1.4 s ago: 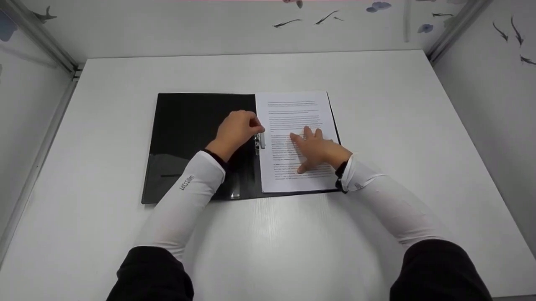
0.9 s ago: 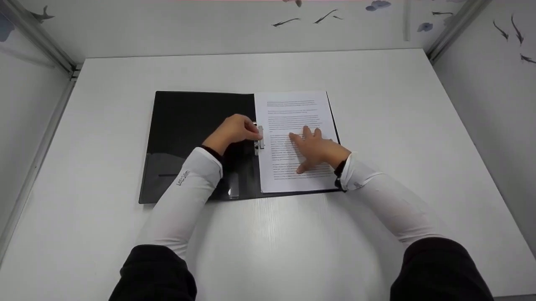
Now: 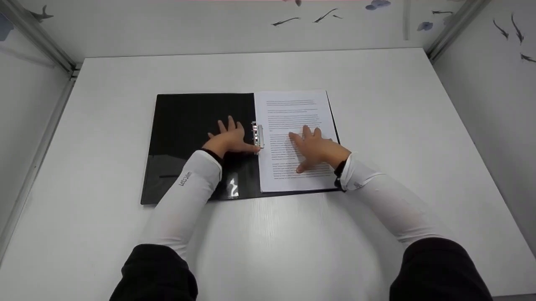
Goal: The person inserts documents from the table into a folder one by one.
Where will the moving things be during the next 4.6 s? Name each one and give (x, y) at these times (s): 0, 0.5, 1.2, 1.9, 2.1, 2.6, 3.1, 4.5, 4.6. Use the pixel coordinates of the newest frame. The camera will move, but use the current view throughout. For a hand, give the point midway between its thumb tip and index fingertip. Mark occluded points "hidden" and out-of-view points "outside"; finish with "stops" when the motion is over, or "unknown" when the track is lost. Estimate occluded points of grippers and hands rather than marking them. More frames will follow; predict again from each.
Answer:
left hand: (254, 137) (254, 139) (254, 140) (254, 139) (254, 139) (231, 138) (184, 138) (149, 151) (149, 148)

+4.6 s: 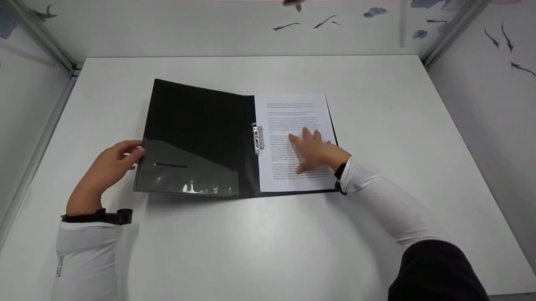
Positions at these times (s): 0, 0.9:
black clip folder: (241, 145) (259, 140)
left hand: (150, 147) (214, 120)

